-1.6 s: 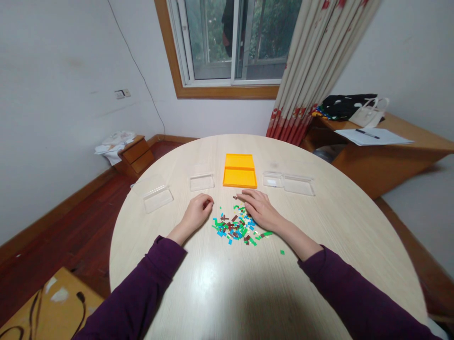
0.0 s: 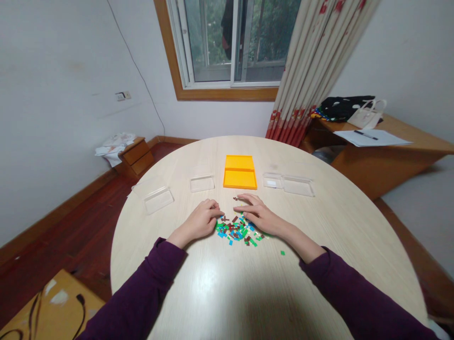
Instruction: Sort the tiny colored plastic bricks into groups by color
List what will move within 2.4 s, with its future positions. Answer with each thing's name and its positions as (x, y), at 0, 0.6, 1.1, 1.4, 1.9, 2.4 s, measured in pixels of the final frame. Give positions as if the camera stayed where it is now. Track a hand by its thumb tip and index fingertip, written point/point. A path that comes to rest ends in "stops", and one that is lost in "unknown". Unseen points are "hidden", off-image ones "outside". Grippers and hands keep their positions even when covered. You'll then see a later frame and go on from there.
pile of tiny mixed-color bricks: (236, 230) (236, 230) (236, 235) (239, 253) (241, 245) (241, 245)
left hand: (212, 217)/(226, 218) (223, 219)/(223, 205) (233, 217)/(230, 202) (236, 229)/(234, 213) (226, 215)/(229, 218) (224, 209)/(228, 209)
right hand: (242, 214)/(232, 212) (242, 214)/(234, 201) (231, 219)/(223, 204) (232, 236)/(220, 221) (249, 211)/(245, 215) (282, 211)/(281, 215)

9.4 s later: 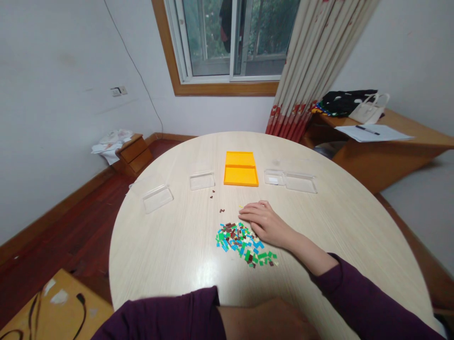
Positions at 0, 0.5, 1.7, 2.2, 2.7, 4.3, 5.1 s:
tiny cream brick: hidden hidden hidden hidden hidden (251, 226) (273, 211)
tiny green brick: hidden hidden hidden (247, 216) (264, 209) hidden (263, 208)
right hand: (250, 220)/(238, 221) (265, 213)/(253, 216) (257, 226)/(244, 229) (258, 217)/(245, 217) (274, 208)/(261, 210) (251, 226)/(250, 230) (277, 210)/(273, 214)

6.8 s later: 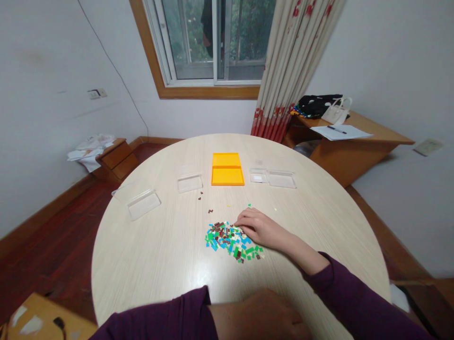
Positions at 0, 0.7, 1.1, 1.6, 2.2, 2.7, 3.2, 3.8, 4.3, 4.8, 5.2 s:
tiny brown brick: hidden hidden hidden hidden (211, 224) (200, 206) stops
left hand: outside/(287, 335) outside/(290, 339) outside stops
right hand: (240, 225)/(233, 229) (264, 223)/(263, 228) (224, 217)/(223, 222) (181, 219)/(178, 225) (218, 223)/(215, 225) (207, 201)/(203, 206) (215, 225)/(214, 229) (210, 227)/(206, 231) (219, 219)/(217, 224) (201, 205)/(200, 210) (211, 221)/(209, 227)

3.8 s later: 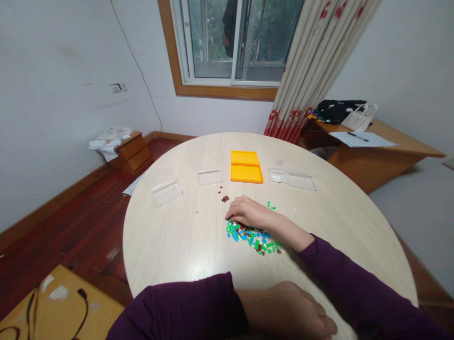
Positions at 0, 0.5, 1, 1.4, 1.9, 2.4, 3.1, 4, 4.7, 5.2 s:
tiny blue brick: (230, 217) (230, 217) (230, 217) (230, 217) (230, 214) (258, 213) (258, 208) (265, 219) (284, 226) (312, 223)
left hand: outside/(312, 334) outside/(311, 337) outside/(314, 337) outside/(312, 335) (326, 339)/(312, 332) (322, 339)/(311, 333) outside/(308, 329) outside/(312, 332) outside/(310, 332) outside/(308, 330)
right hand: (231, 219)/(226, 223) (239, 213)/(237, 217) (222, 198)/(221, 203) (231, 214)/(229, 219) (234, 212)/(233, 217) (261, 211)/(259, 216) (278, 191)/(273, 195) (271, 223)/(259, 220) (289, 227)/(282, 227) (318, 223)/(311, 225)

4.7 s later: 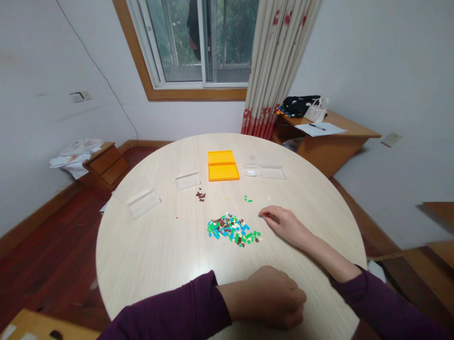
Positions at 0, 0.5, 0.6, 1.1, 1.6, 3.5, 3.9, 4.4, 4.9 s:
tiny blue brick: (259, 216) (283, 209) (285, 205) (283, 199) hidden (282, 199) stops
right hand: (264, 216)/(258, 218) (288, 208)/(283, 210) (289, 204)/(286, 206) (287, 200)/(284, 200) (284, 204)/(279, 208) (190, 219)/(186, 224) (235, 207)/(228, 212) (245, 215)/(236, 220) (247, 226)/(237, 230)

